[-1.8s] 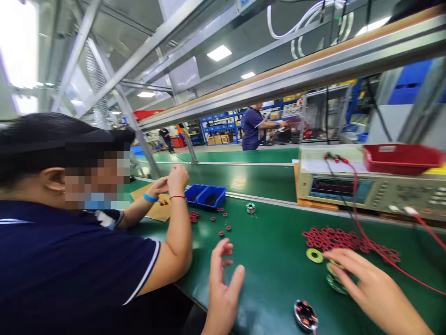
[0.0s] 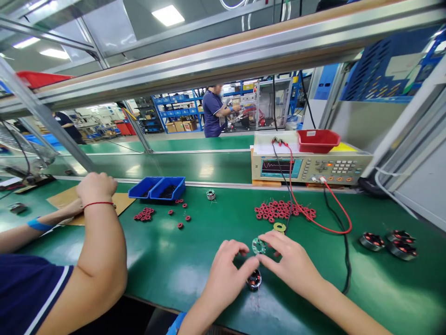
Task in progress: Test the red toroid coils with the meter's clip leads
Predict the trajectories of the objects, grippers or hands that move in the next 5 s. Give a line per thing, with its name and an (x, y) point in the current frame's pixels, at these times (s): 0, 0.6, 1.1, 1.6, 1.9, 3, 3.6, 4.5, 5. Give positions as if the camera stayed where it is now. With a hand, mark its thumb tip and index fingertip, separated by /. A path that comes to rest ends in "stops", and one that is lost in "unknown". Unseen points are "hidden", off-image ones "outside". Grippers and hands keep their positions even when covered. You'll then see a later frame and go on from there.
green ring-shaped circuit board: (259, 246) (263, 253) (267, 260) (268, 257) (264, 262) (254, 276) (255, 274) (256, 276) (255, 278)
stator with green circuit board on top: (210, 195) (210, 195) (210, 195) (210, 195) (210, 195) (210, 195) (210, 195) (210, 195) (179, 206)

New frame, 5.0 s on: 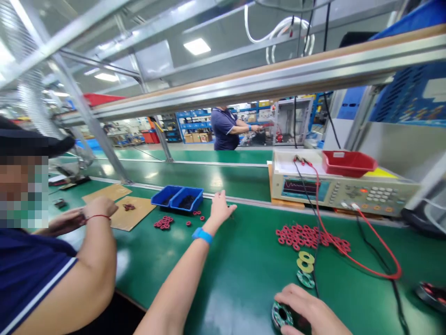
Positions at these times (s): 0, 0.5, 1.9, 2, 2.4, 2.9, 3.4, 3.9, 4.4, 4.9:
black stator with copper windings: (281, 320) (285, 321) (285, 316) (285, 315) (285, 312) (282, 313) (276, 316) (277, 315) (281, 312) (285, 314)
green ring-shaped circuit board: (282, 315) (287, 316) (287, 309) (288, 309) (287, 305) (284, 306) (275, 309) (276, 308) (279, 304) (285, 305)
stator with green circuit board on top: (199, 219) (158, 230) (171, 243) (171, 243) hidden hidden hidden hidden hidden hidden
left hand: (237, 206)/(234, 198) (165, 229)/(163, 232) (291, 327)/(291, 318) (292, 327)/(291, 319) (296, 331)/(290, 318) (294, 328)/(292, 318) (295, 328)/(290, 321) (294, 328)/(291, 321) (280, 331)/(293, 322) outside/(294, 324)
right hand: (287, 328)/(273, 307) (288, 326)/(273, 304) (293, 329)/(277, 316) (293, 328)/(277, 316) (294, 328)/(283, 323) (291, 325)/(280, 320) (289, 326)/(275, 313) (291, 328)/(280, 322) (288, 324)/(277, 315) (294, 328)/(280, 300)

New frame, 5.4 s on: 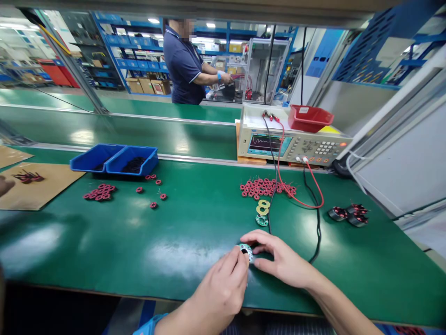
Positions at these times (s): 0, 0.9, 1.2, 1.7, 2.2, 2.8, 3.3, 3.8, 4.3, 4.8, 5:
black stator with copper windings: (245, 258) (227, 270) (228, 271) (174, 247) (123, 224) (123, 224) hidden hidden hidden hidden hidden
green ring-shaped circuit board: (245, 252) (224, 269) (226, 269) (171, 244) (121, 220) (121, 220) hidden hidden hidden hidden hidden
black stator with copper windings: (358, 220) (358, 220) (358, 220) (358, 220) (374, 222) (251, 266) (245, 256) (243, 253) stops
green ring-shaped circuit board: (262, 220) (262, 220) (262, 220) (262, 220) (262, 220) (262, 220) (262, 220) (263, 222) (227, 239) (222, 228) (230, 234)
left hand: (241, 279)/(253, 263) (251, 264)/(254, 254) (252, 265)/(254, 255) unknown
right hand: (255, 258)/(241, 242) (250, 249)/(251, 259) (249, 250)/(249, 261) (347, 229)/(344, 228) (358, 222)/(363, 219) (255, 275)/(247, 255) (254, 301)/(244, 293) (266, 221)/(258, 224) (244, 229)/(241, 231) (227, 228)/(224, 233) (230, 228)/(226, 232)

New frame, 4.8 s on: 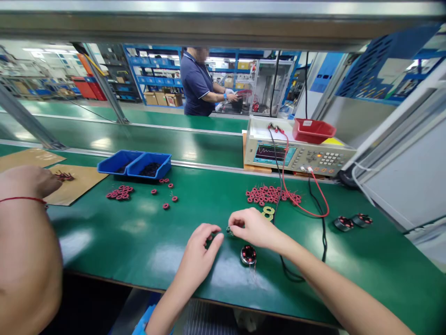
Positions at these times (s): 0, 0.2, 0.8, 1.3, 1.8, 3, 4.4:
green ring-shaped circuit board: (229, 230) (237, 235) (268, 240) (251, 250) stops
left hand: (222, 234)/(224, 236) (235, 232)/(232, 249) (259, 271)/(247, 250) (255, 263)/(247, 254) (257, 258)/(248, 256) stops
right hand: (234, 229)/(231, 235) (236, 229)/(233, 233) (266, 246)/(260, 238) (256, 261)/(246, 246) (254, 260)/(246, 244) (254, 259)/(247, 244) (252, 260)/(245, 250)

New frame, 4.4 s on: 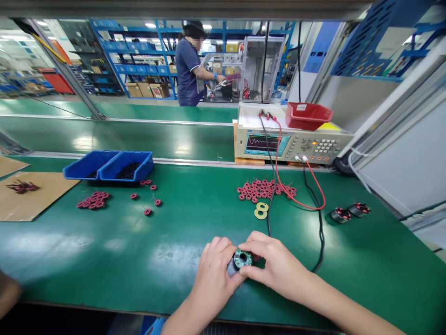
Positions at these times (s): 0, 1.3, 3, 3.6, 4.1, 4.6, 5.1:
black stator with copper windings: (239, 263) (241, 271) (124, 239) hidden hidden hidden hidden
green ring-shaped circuit board: (242, 259) (243, 266) (121, 235) hidden hidden hidden hidden
black stator with copper windings: (340, 216) (340, 216) (338, 223) (240, 265) (242, 264) (232, 256) (233, 261)
ring-shaped circuit board, yellow back and green face: (262, 207) (262, 207) (262, 207) (262, 207) (262, 207) (262, 207) (241, 242)
left hand: (247, 265)/(242, 262) (236, 271)/(247, 255) (192, 244)/(188, 227) (245, 275)/(251, 249) (242, 270)/(250, 256) (226, 267)/(237, 243) (235, 240)/(239, 245)
right hand: (243, 268)/(236, 257) (255, 246)/(247, 245) (329, 226)/(329, 213) (247, 279)/(235, 272) (250, 304)/(238, 298) (271, 208)/(256, 207) (247, 238)/(237, 238)

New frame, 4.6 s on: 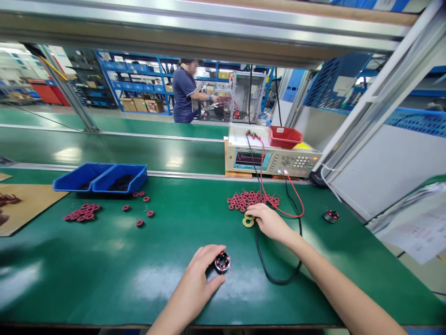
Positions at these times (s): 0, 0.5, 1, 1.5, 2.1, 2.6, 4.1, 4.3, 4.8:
ring-shaped circuit board, yellow back and green face: (250, 216) (230, 245) (229, 252) (229, 258) (222, 260) stops
left hand: (217, 274)/(227, 250) (225, 244)/(228, 249) (226, 241)/(227, 261) (228, 271)/(221, 262) (230, 267)/(222, 263) (230, 266)/(222, 264) (226, 268)/(223, 265) (228, 269)/(224, 264) (231, 271)/(223, 263)
right hand: (258, 216)/(244, 216) (235, 241)/(227, 241) (229, 261)/(226, 247) (232, 265)/(225, 256) (226, 268)/(219, 256) (227, 268)/(220, 251) (225, 269)/(219, 263) (224, 268)/(216, 258) (234, 267)/(218, 252)

